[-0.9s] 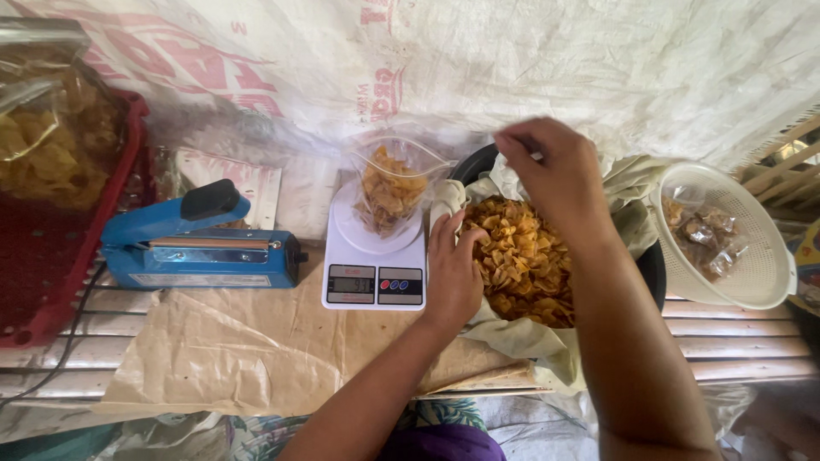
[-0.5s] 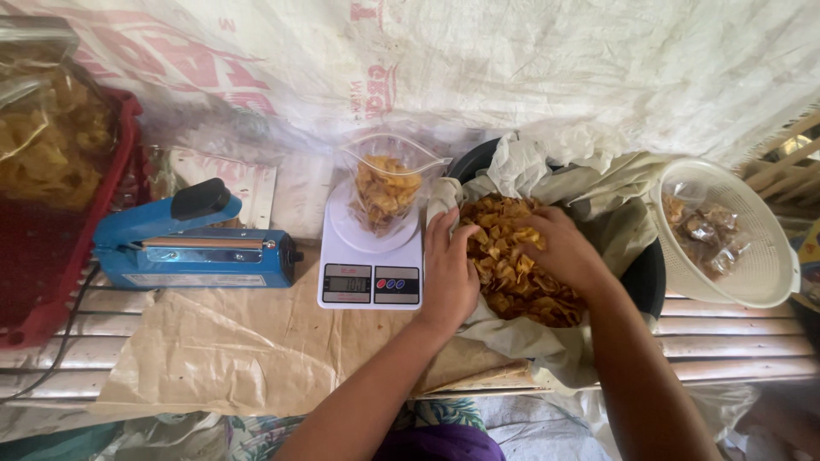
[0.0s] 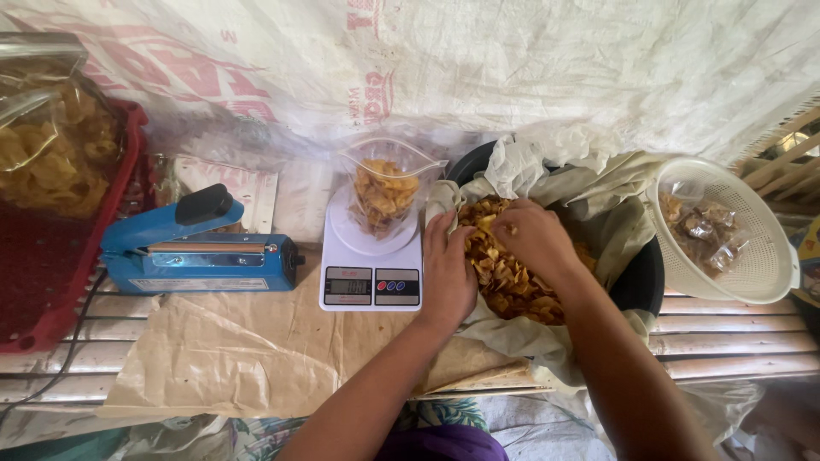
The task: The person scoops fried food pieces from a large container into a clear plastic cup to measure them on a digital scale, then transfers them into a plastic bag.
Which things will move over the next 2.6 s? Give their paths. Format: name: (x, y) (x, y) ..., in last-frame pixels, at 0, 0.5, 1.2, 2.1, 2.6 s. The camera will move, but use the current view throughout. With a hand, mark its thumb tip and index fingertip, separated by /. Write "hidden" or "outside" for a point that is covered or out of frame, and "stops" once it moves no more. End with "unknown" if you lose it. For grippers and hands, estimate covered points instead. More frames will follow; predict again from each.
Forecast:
yellow fried chip: (507, 229) (397, 156) stops
right hand: (493, 226)/(496, 225) (435, 126)/(426, 110) (528, 276)/(563, 235) (524, 231)/(530, 198) (537, 218)/(533, 207)

